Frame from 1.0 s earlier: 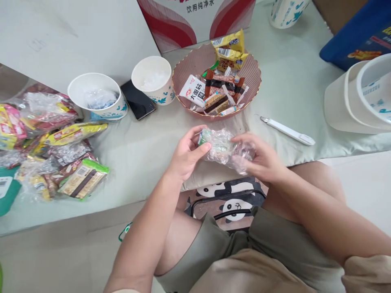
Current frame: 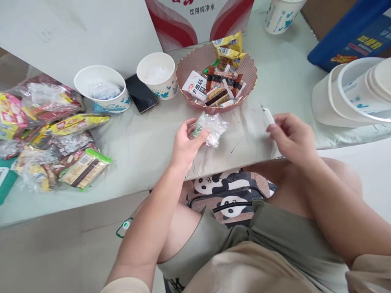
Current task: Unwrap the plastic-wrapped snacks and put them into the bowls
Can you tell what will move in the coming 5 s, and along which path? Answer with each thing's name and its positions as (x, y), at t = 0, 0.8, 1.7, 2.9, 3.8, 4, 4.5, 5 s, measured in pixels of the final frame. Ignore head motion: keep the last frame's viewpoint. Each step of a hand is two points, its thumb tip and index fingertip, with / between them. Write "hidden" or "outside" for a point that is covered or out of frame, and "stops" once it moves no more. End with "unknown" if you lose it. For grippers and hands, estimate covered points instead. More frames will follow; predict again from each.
white utility knife: (271, 126) (259, 130) (263, 132) stops
blue and green snack packets: (206, 129) (204, 130) (220, 143) (225, 130) (224, 136) (212, 143) (221, 143) (252, 136)
clear plastic wrap: (211, 129) (207, 130) (223, 144) (214, 133) (217, 131) (205, 136) (194, 140) (203, 136)
left hand: (210, 128)/(199, 120) (205, 129)/(194, 118) (218, 145)/(219, 135) (174, 123)/(169, 120) (188, 116)/(191, 126) (185, 112)/(186, 125) (177, 109)/(180, 124) (170, 111)/(173, 123)
right hand: (267, 128)/(267, 129) (257, 133)/(256, 130) (242, 153)/(233, 155) (269, 129)/(262, 127) (268, 120)/(257, 116) (223, 142)/(207, 139) (230, 148)/(207, 135) (249, 150)/(249, 126)

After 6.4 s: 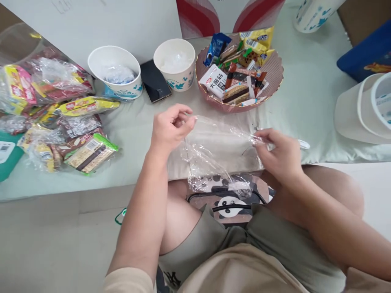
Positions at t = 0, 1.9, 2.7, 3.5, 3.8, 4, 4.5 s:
clear plastic wrap: (221, 152) (243, 143) (221, 146) (234, 119) (238, 115) (243, 116) (236, 129)
left hand: (196, 119)/(192, 116) (188, 114)/(185, 121) (188, 135)/(199, 110) (233, 143)/(227, 113) (248, 140)/(215, 105) (233, 134)/(223, 120) (224, 135)/(222, 135)
right hand: (255, 142)/(250, 139) (286, 136)/(293, 148) unknown

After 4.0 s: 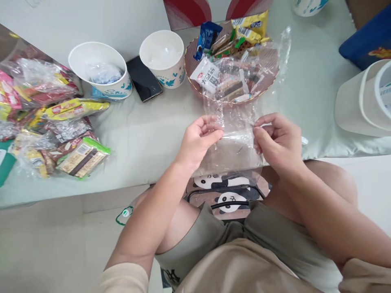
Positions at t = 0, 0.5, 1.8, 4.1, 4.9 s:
clear plastic wrap: (237, 114) (230, 128) (227, 144) (175, 70) (169, 65)
yellow wafer packets: (73, 110) (73, 110) (73, 110) (73, 110) (67, 116)
clear plastic wrap: (76, 109) (76, 109) (76, 109) (76, 109) (69, 114)
left hand: (227, 133)/(217, 119) (218, 135)/(215, 135) (220, 143)/(219, 133) (157, 102)/(154, 106) (29, 127)/(60, 137)
right hand: (249, 131)/(252, 130) (252, 130)/(247, 130) (239, 143)/(239, 146) (157, 62)/(156, 58) (85, 116)/(67, 110)

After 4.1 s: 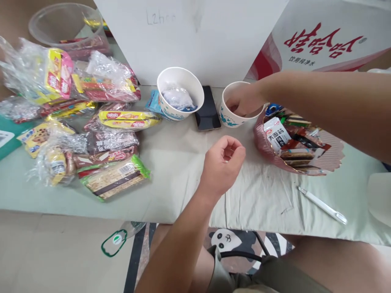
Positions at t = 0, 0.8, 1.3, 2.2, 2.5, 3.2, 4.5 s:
white utility knife: (323, 205) (323, 205) (323, 205) (336, 214) (295, 209) (337, 200) (360, 217)
yellow wafer packets: (127, 119) (123, 119) (179, 145) (286, 196) (283, 199) (276, 199) (275, 201)
clear plastic wrap: (129, 118) (125, 118) (180, 144) (287, 193) (284, 195) (275, 194) (279, 201)
left hand: (244, 148)/(241, 152) (119, 144)/(141, 160) (180, 150)/(196, 143) (279, 198)/(282, 180) (276, 197)/(277, 180) (265, 194)/(264, 188) (245, 186)/(247, 188)
right hand: (225, 97)/(228, 95) (145, 126)/(127, 114) unknown

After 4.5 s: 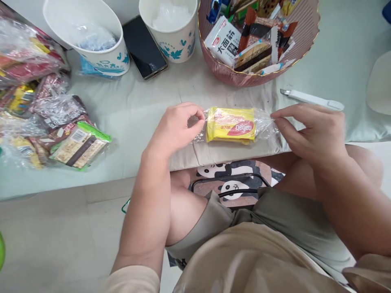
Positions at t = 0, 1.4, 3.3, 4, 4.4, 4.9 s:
yellow wafer packets: (231, 125) (234, 124) (324, 30) (238, 19) stops
clear plastic wrap: (238, 126) (228, 163) (214, 141) (216, 132) (221, 121) (240, 114)
left hand: (200, 122)/(204, 125) (212, 133)/(218, 119) (180, 94)/(180, 110) (189, 99)/(191, 112) (158, 82)/(165, 81) (197, 90)/(181, 87)
right hand: (279, 118)/(270, 121) (246, 145)/(234, 133) (311, 63)/(325, 37) (275, 114)/(289, 92) (302, 96)/(315, 97) (283, 101)/(287, 100)

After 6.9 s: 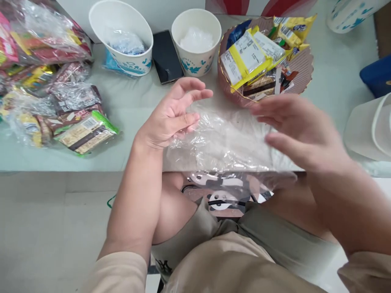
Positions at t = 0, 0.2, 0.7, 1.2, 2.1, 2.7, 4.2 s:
clear plastic wrap: (226, 151) (220, 169) (248, 132) (254, 132) (244, 150) (234, 140) (245, 150)
left hand: (205, 119)/(202, 91) (198, 120)/(198, 96) (235, 124)/(227, 107) (245, 138)/(242, 135) (222, 129)/(226, 134) (231, 130)/(223, 102) (237, 142)/(244, 132)
right hand: (255, 139)/(256, 113) (219, 143)/(224, 142) (271, 126)/(271, 133) (290, 120)/(283, 123) (261, 131)/(263, 137) (252, 137)/(253, 124) (240, 156)/(248, 163)

